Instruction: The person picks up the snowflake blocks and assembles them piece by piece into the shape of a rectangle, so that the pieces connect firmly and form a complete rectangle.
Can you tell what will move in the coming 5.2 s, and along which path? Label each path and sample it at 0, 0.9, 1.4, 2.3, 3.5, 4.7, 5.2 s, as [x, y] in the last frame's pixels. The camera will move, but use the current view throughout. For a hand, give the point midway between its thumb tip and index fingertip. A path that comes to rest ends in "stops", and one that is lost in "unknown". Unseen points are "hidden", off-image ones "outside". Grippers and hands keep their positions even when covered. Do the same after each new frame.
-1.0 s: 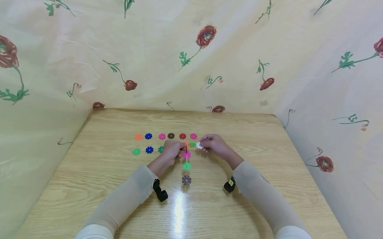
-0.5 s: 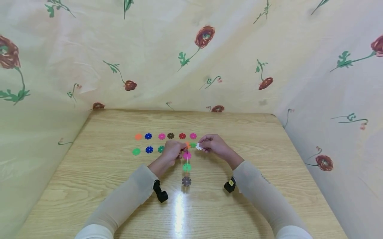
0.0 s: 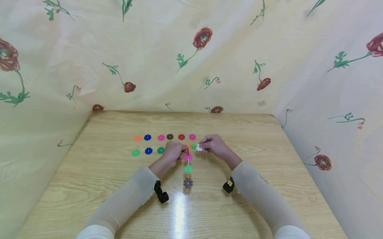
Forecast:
multicolored snowflake block assembly: [189, 161] [188, 164] [186, 163] [182, 157] [187, 161] [199, 175] [198, 176]
white snowflake block: [199, 147] [199, 150] [196, 147] [191, 143] [196, 145] [187, 162] [186, 164]
pink snowflake block: [192, 137] [192, 137] [192, 136] [198, 141] [203, 143] [187, 154] [186, 156]
left hand: [194, 148] [194, 151] [191, 149] [186, 145] [191, 149] [193, 176] [189, 163]
right hand: [205, 145] [205, 148] [198, 137] [205, 143] [207, 146] [192, 154] [192, 157]

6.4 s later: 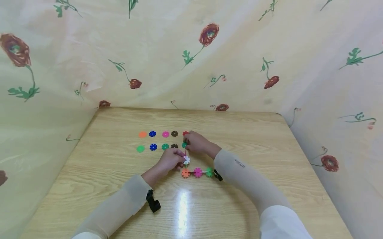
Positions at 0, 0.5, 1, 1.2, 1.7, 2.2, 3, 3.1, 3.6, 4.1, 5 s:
red snowflake block: [186, 133] [186, 133] [186, 133] [186, 133] [186, 133] [186, 133] [186, 133] [186, 133] [187, 139] [192, 147] [191, 149]
left hand: [191, 159] [190, 157] [190, 157] [190, 158] [189, 158] [188, 159] [190, 149] stops
right hand: [191, 146] [191, 144] [191, 144] [191, 145] [190, 147] [190, 149] [193, 143] [194, 138] [195, 139] [199, 150] [195, 151]

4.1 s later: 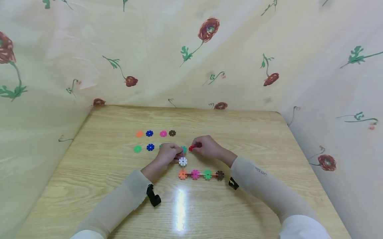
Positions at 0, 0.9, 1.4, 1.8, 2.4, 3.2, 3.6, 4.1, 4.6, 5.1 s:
brown snowflake block: [172, 133] [172, 133] [172, 133] [172, 133] [180, 137] [197, 146] [195, 146] stops
right hand: [199, 150] [195, 151] [196, 149] [193, 140] [188, 139] [202, 146] [200, 146] [199, 146] [197, 146] [195, 144]

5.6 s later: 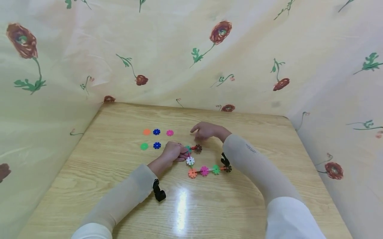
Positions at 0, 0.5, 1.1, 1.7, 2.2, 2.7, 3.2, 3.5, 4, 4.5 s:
pink snowflake block: [170, 133] [169, 133] [197, 131] [207, 146] stops
right hand: [199, 134] [177, 134] [202, 135] [212, 149] stops

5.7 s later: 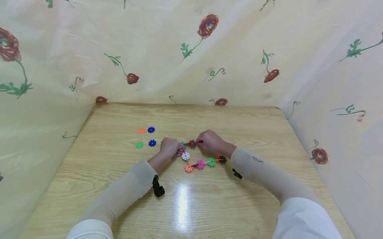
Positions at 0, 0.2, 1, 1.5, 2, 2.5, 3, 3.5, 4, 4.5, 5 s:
blue snowflake block: [152, 143] [152, 143] [152, 143] [151, 143] [158, 126] [209, 131] [207, 143] [210, 144] [209, 146] [207, 148] [206, 147]
left hand: [187, 147] [188, 147] [189, 146] [186, 142] [187, 146] [189, 146] [189, 147] [190, 149] [206, 148] stops
right hand: [203, 144] [203, 143] [179, 129] [162, 140] [167, 129] [215, 129] [212, 142] [215, 142] [215, 144] [213, 146] [212, 145]

